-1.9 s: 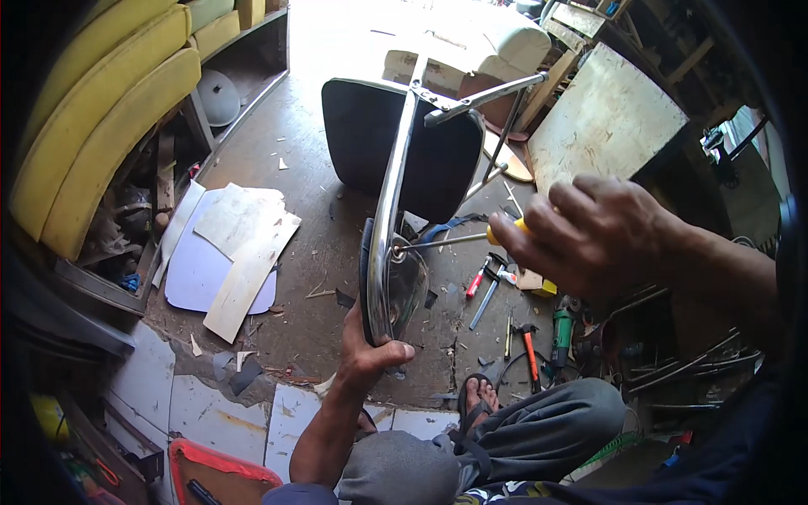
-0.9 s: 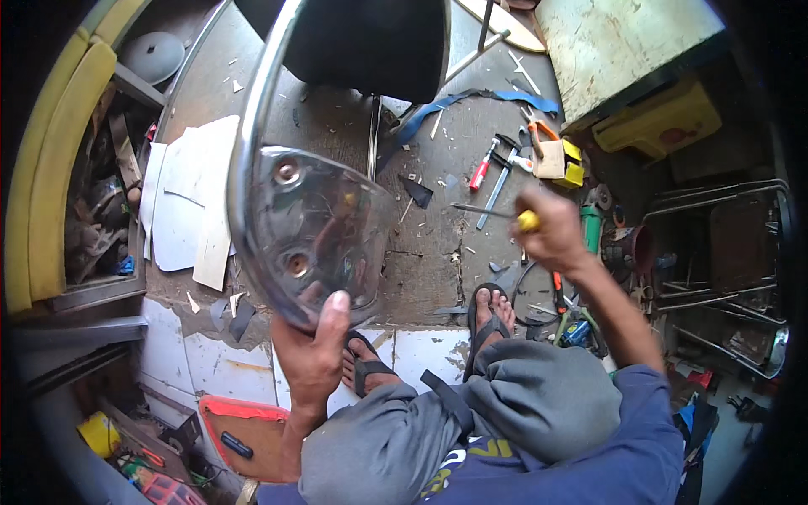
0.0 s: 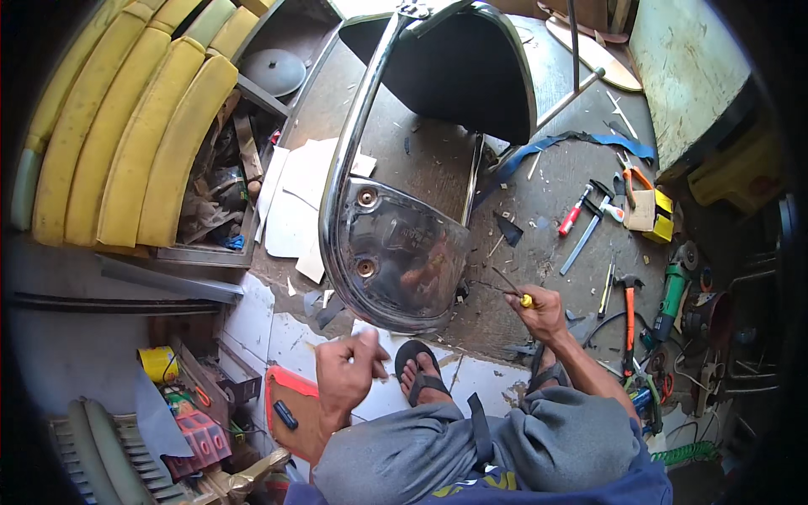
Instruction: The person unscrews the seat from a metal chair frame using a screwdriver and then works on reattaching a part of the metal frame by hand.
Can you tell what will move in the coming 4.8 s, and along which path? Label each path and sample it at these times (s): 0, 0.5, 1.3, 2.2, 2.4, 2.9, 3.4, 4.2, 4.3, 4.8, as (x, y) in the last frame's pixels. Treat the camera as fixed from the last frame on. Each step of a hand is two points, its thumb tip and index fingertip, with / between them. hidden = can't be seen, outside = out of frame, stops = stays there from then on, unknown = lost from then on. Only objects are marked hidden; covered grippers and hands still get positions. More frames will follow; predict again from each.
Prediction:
chrome folding chair with black seat: (423, 151) (423, 151) (423, 151) (404, 132) (409, 130) (404, 134) (418, 129) (419, 128) (406, 133) (409, 129)
yellow-handled screwdriver: (520, 298) (477, 337) (441, 331) (485, 305) (477, 303) (412, 281) (430, 307) (424, 308) (409, 310) (418, 279)
small metal screw: hidden hidden (332, 306) (384, 266) (375, 271) (343, 281) (347, 287) (338, 286) (325, 290) (337, 284)
left hand: (380, 338)/(387, 353) (421, 332)/(422, 316) (321, 318)/(324, 299) (393, 284)/(382, 270) (403, 279)/(398, 273) stops
right hand: (507, 301)/(507, 295) (448, 349)/(429, 320) (489, 355)/(449, 334) (517, 329)/(495, 297) (507, 327)/(485, 295) (458, 297)/(453, 273) (445, 312)/(466, 301) (450, 328)/(457, 272) (442, 330)/(449, 287) (474, 317)/(458, 283)

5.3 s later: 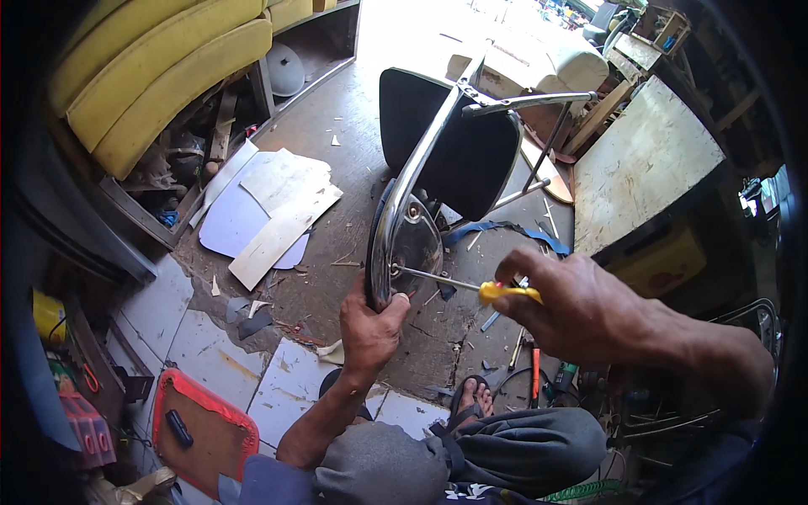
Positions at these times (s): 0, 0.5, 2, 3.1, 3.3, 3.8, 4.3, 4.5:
chrome folding chair with black seat: (436, 177) (428, 178) (427, 178) (430, 185) (411, 197) (367, 191) (336, 194) (330, 203)
yellow-handled screwdriver: (485, 290) (483, 283) (482, 284) (412, 318) (395, 315) (445, 288) (412, 253) (397, 261)
left hand: (399, 296)/(392, 282) (398, 296)/(392, 283) (398, 298)/(389, 283) (308, 247)/(279, 221) (261, 257)/(258, 255) (205, 255)/(208, 253) (187, 273)/(193, 250) (187, 297)/(199, 275)
right hand: (516, 307)/(514, 277) (508, 306)/(501, 274) (513, 306)/(506, 278) (419, 327)/(415, 315) (408, 318)/(401, 309) (433, 296)/(436, 291) (404, 270)/(411, 254) (394, 280)/(401, 264)

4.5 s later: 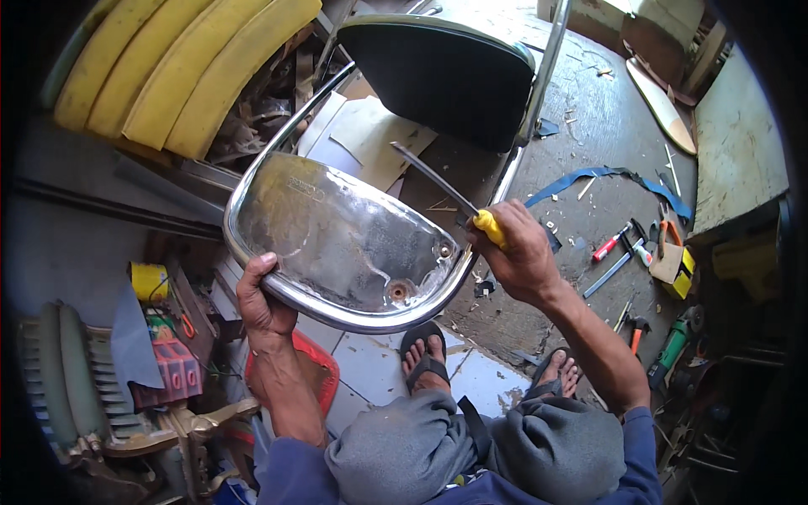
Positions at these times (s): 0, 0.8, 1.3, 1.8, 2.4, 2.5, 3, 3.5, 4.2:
chrome folding chair with black seat: (398, 151) (389, 161) (381, 158) (376, 159) (368, 163) (372, 163) (365, 164) (364, 164) (378, 158)
yellow-handled screwdriver: (477, 216) (466, 271) (427, 280) (411, 315) (523, 301) (516, 314) (484, 314) (469, 321) (419, 329)
small metal screw: hidden hidden hidden hidden hidden (408, 296) (390, 298) (384, 300) (363, 301)
left hand: (256, 257)/(273, 233) (413, 326)/(416, 300) (418, 326)/(421, 297) (424, 327)/(421, 298) (419, 325)/(425, 304) (418, 321)/(425, 304) (420, 320)/(427, 304) (419, 318)/(425, 299) (428, 319)/(429, 294)
right hand: (473, 239)/(481, 220) (453, 285)/(453, 268) (435, 302)/(419, 269) (440, 311)/(399, 279) (559, 326)/(528, 280) (556, 335)/(521, 293) (528, 334)/(491, 299) (526, 341)/(480, 310) (457, 346)/(457, 335)

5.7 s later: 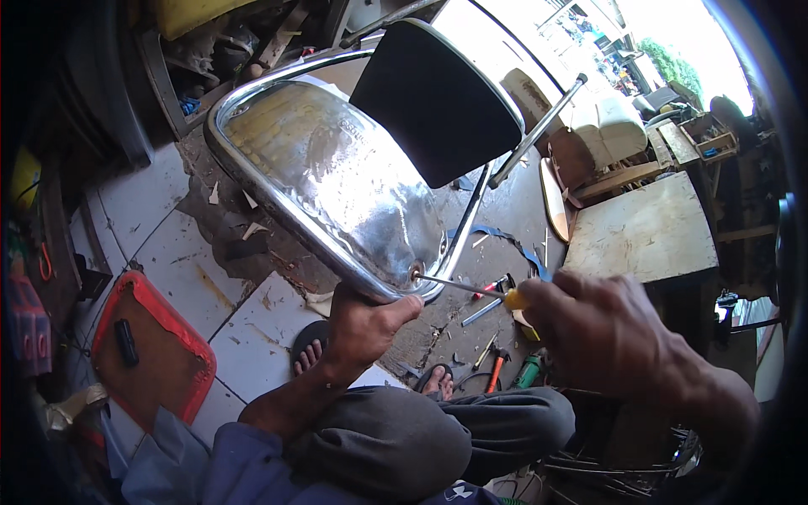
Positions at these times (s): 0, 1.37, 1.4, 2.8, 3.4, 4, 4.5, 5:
chrome folding chair with black seat: (394, 145) (391, 138) (393, 139) (416, 137) (416, 126) (410, 123) (402, 133) outside
yellow-handled screwdriver: (508, 297) (507, 275) (510, 279) (498, 267) (491, 256) (542, 232) (487, 332) (487, 332)
small metal screw: (417, 275) (414, 264) (414, 264) (447, 252) (436, 237) (399, 225) hidden hidden
left hand: (419, 299)/(413, 286) (413, 293)/(408, 283) (413, 294)/(409, 281) (397, 281)/(378, 239) (403, 267)/(394, 236) (395, 249)/(381, 220) (349, 240)/(353, 241) unknown
right hand: (531, 324)/(550, 318) (527, 299)/(549, 284) (526, 305)/(548, 297) (536, 277)/(537, 262) (529, 265)/(534, 270) (547, 252)/(546, 251) (511, 359)/(516, 349) (615, 312)/(602, 315)

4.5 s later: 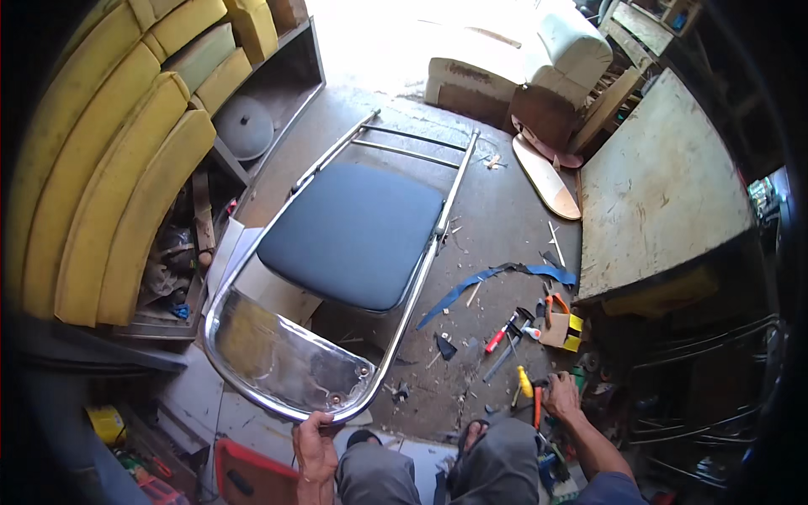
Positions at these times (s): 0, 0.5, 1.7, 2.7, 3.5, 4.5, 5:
chrome folding chair with black seat: (341, 259) (242, 66) (431, 116) (315, 109) (315, 109) (315, 109) (336, 108)
right hand: (545, 392)/(551, 378) (607, 379)/(600, 373) (603, 63)/(591, 72) (594, 466)/(585, 463) (596, 468)/(595, 466) (532, 496)/(530, 494) (644, 319)/(638, 322)

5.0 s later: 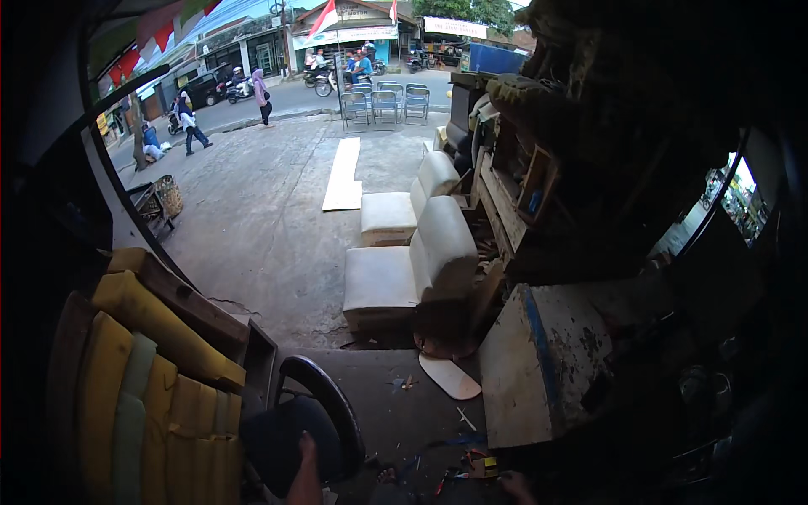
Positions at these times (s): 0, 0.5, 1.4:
chrome folding chair with black seat: (300, 429) (285, 428) (255, 261)
left hand: (304, 428)/(308, 439) (318, 388)/(322, 400) (247, 265)/(257, 272)
right hand: (494, 479)/(498, 475) (479, 425)/(482, 426) (385, 290)/(386, 293)

